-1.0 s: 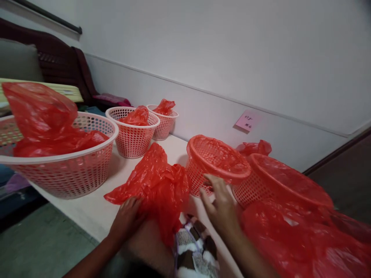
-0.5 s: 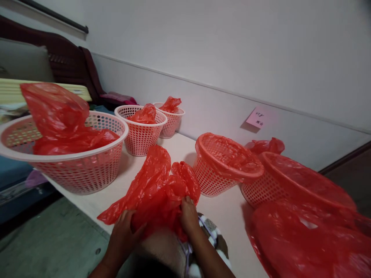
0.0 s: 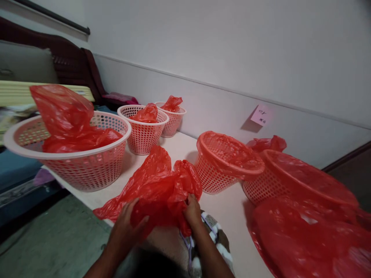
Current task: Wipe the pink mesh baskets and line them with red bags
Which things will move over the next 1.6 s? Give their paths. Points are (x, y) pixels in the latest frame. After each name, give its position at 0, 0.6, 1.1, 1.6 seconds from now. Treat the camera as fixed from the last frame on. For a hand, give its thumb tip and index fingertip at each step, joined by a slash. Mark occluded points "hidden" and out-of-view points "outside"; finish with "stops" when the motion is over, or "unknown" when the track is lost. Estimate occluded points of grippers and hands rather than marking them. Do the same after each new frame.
left hand: (145, 215)/(138, 201) (172, 206)/(169, 208) (167, 202)/(161, 202) (159, 199)/(154, 204)
right hand: (184, 201)/(181, 197) (202, 194)/(202, 188) (188, 199)/(186, 197) unknown

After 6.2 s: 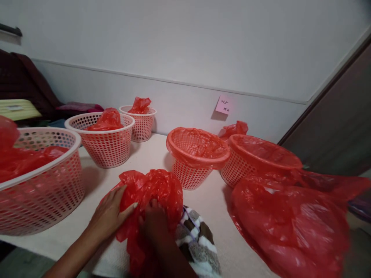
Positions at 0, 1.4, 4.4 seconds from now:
crumpled red plastic bag: (148, 205) (142, 210) (125, 215)
left hand: (135, 202)/(128, 188) (126, 215)/(133, 191) (89, 217)/(85, 210)
right hand: (140, 218)/(142, 210) (173, 195)/(168, 192) (171, 198)/(170, 196)

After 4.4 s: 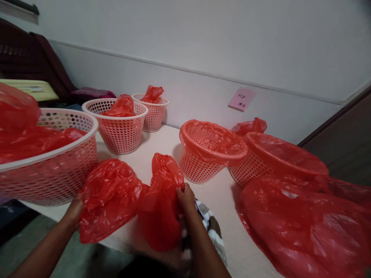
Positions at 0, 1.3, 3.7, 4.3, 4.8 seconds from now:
crumpled red plastic bag: (136, 199) (142, 190) (156, 186) (164, 204) (164, 204)
left hand: (104, 197)/(100, 191) (126, 179)/(123, 166) unknown
right hand: (179, 189)/(179, 186) (162, 188)/(167, 173) (156, 208)/(152, 196) (180, 201)/(174, 190) (184, 200)/(178, 191)

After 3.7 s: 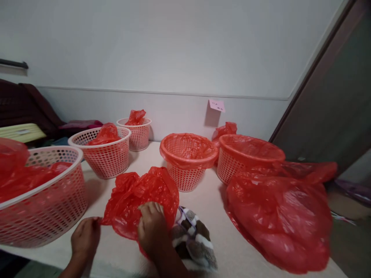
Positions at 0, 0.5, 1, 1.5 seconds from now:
crumpled red plastic bag: (141, 201) (150, 217) stops
red plastic liner bag: (189, 150) (189, 150) (188, 148) (190, 160)
right hand: (144, 223)/(139, 212) (165, 211)/(158, 202) (168, 210)/(161, 202) (196, 196)/(193, 193)

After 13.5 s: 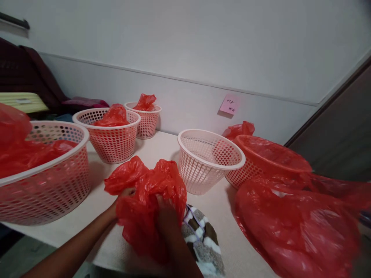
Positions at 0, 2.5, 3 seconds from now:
left hand: (144, 194)/(143, 197) (130, 188)/(133, 177) (140, 202)/(141, 180)
right hand: (157, 205)/(154, 194) (164, 200)/(165, 186) (164, 199)/(170, 185)

